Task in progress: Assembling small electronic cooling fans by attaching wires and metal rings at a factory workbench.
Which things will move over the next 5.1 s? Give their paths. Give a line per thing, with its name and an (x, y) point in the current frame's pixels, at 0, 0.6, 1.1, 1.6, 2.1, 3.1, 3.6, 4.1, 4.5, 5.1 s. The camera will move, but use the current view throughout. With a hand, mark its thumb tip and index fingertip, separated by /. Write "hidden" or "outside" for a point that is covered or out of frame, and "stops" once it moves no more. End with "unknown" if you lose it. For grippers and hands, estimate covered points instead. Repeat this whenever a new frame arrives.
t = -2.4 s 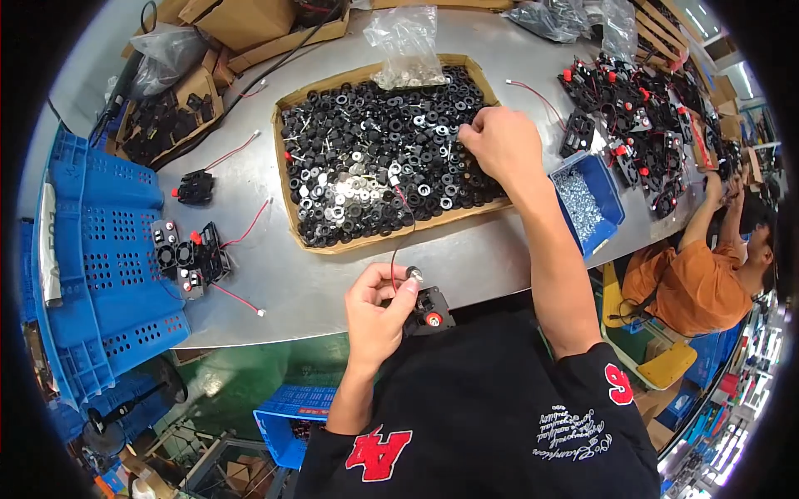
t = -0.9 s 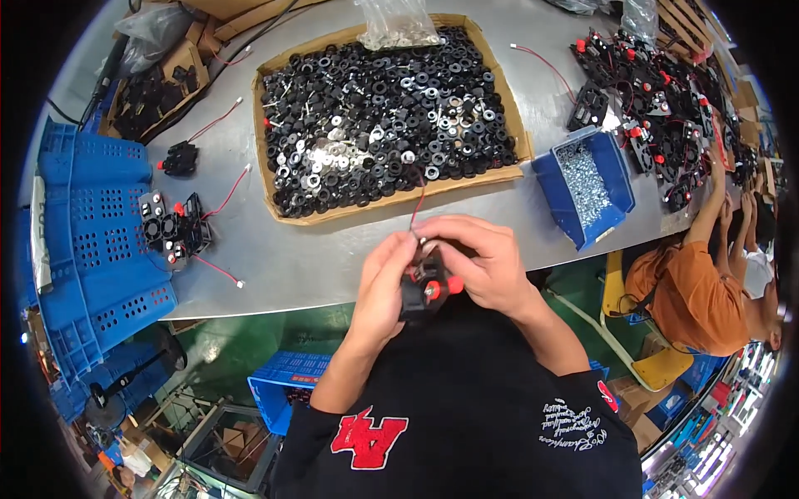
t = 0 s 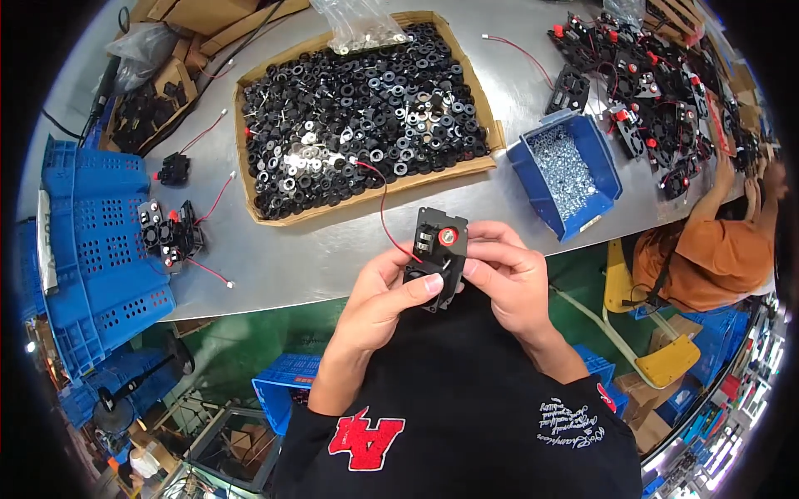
black fan assembly with red knob and wire: (436, 256) (424, 246) (376, 262) (391, 246) (356, 269) (258, 296) (264, 290) (303, 270) (331, 258) (329, 260)
left hand: (442, 279)/(449, 247) (436, 273)/(435, 236) (386, 282)/(391, 239) (408, 270)/(393, 230) (364, 291)/(354, 243) (263, 309)/(257, 271) (275, 300)/(265, 273) (320, 284)/(299, 255) (349, 278)/(329, 244) (346, 275)/(333, 247)
right hand: (469, 261)/(465, 249) (466, 244)/(461, 225) (439, 138)/(445, 132) (429, 252)/(420, 240) (442, 202)/(443, 189) (305, 256)/(280, 235) (305, 252)/(300, 243) (317, 276)/(321, 270) (356, 263)/(355, 252) (430, 138)/(430, 129)

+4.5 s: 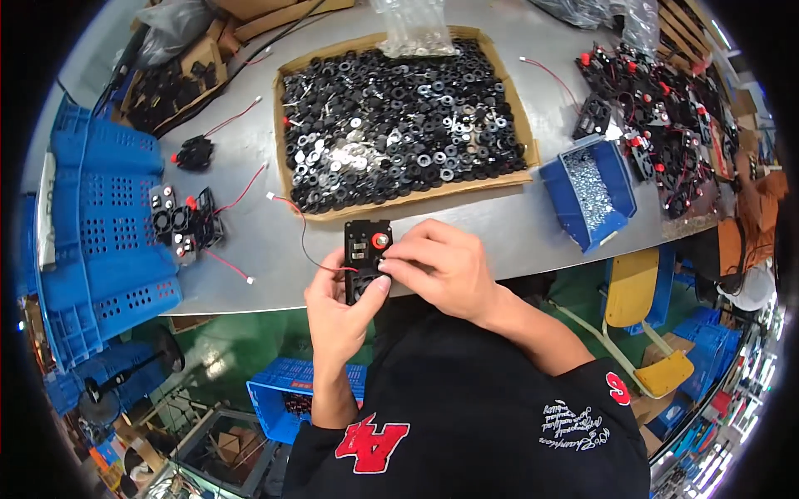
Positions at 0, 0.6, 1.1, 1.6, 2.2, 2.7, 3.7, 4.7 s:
black fan assembly with red knob and wire: (367, 258) (362, 261) (357, 272) (380, 256) (407, 250) (416, 250) (450, 250) (455, 249)
small metal washer: hidden hidden hidden (401, 247) (421, 254) (426, 251) hidden hidden
left hand: (386, 279)/(365, 244) (380, 277)/(367, 247) (369, 289)/(360, 252) (395, 273)/(379, 239) (425, 269)/(403, 230) (430, 271)/(415, 234) (467, 272)/(447, 229) (468, 259)/(442, 222)
right hand: (396, 264)/(396, 253) (479, 148)/(478, 140) (366, 155)/(370, 156) (411, 242)/(407, 234) (430, 252)/(437, 257) (607, 198)/(608, 188) (486, 263)/(478, 250) (481, 246)/(479, 234)

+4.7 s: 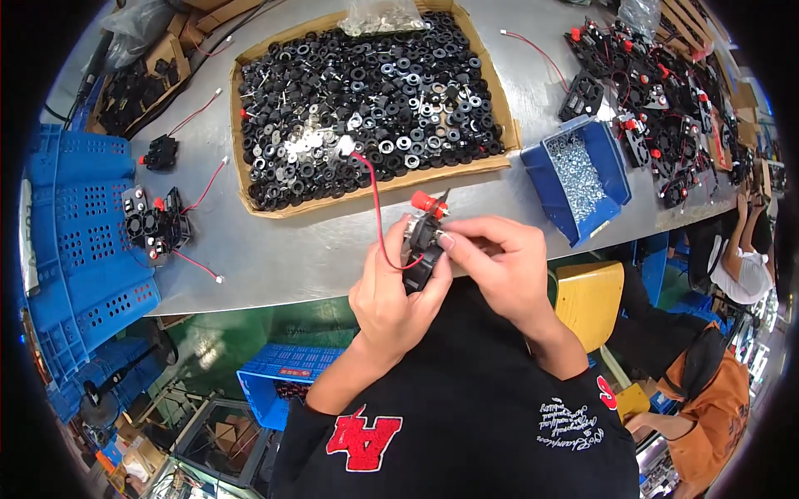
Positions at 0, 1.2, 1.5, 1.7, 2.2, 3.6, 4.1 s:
black fan assembly with red knob and wire: (423, 243) (422, 238) (423, 240) (423, 242) (416, 237) (416, 239) (408, 238)
left hand: (439, 253)/(407, 215) (440, 251)/(401, 213) (437, 246)/(402, 214) (437, 244)/(400, 213) (431, 238)/(393, 209) (432, 243)/(390, 217) (424, 243)/(386, 216)
right hand: (452, 240)/(450, 226) (454, 234)/(451, 225) (454, 234)/(453, 223) (453, 232)/(451, 221) (440, 216)/(439, 216) (446, 240)/(450, 217) (438, 243)/(439, 221)

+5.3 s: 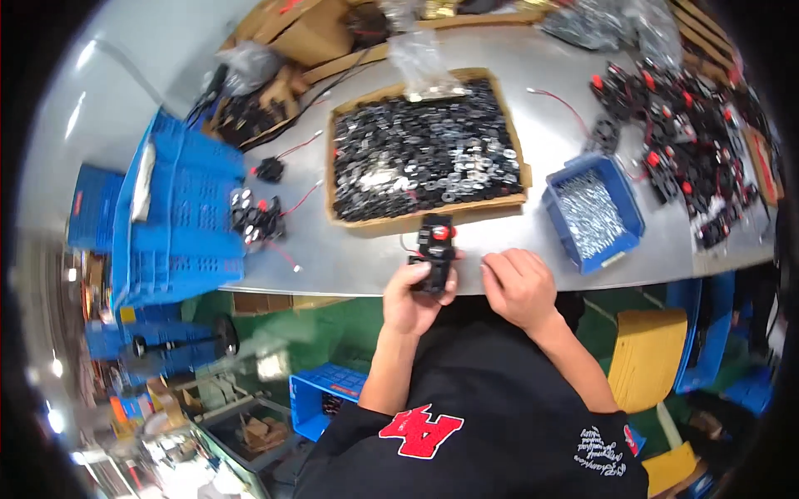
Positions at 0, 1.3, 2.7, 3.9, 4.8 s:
black fan assembly with red knob and wire: (433, 253) (290, 224) stops
black fan assembly with red knob and wire: hidden (696, 183) (363, 277) (430, 290) (423, 285)
left hand: (420, 261)/(447, 237) (310, 247)/(289, 249) (364, 270)/(369, 242) (425, 249)/(447, 248) (416, 239)/(437, 234)
right hand: (493, 267)/(495, 262) (699, 191)/(710, 174) (422, 252)/(424, 243) (465, 234)/(459, 219) (482, 163)/(489, 157)

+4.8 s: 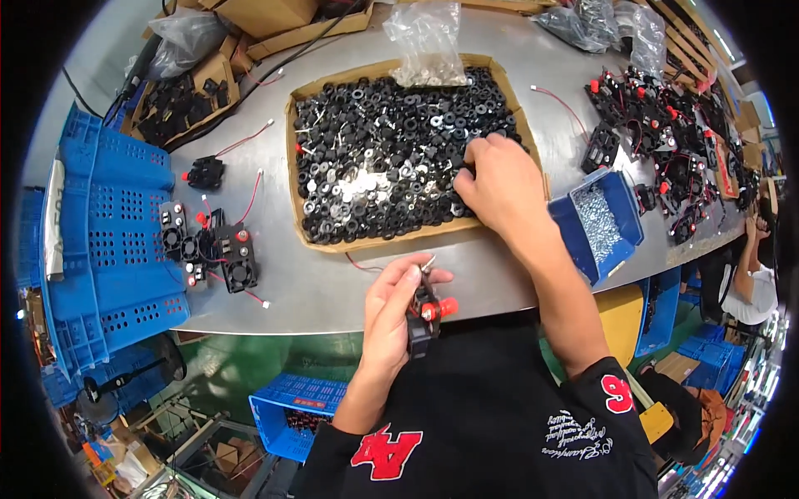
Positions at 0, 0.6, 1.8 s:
black fan assembly with red knob and wire: (424, 317) (450, 326) (469, 279)
black-capped terminal screw: (426, 266) (450, 276) hidden
left hand: (411, 265)/(428, 254) (441, 273)/(457, 274) (480, 292)/(467, 249)
right hand: (473, 167)/(478, 160) (474, 271)/(458, 258) (500, 280)/(492, 260)

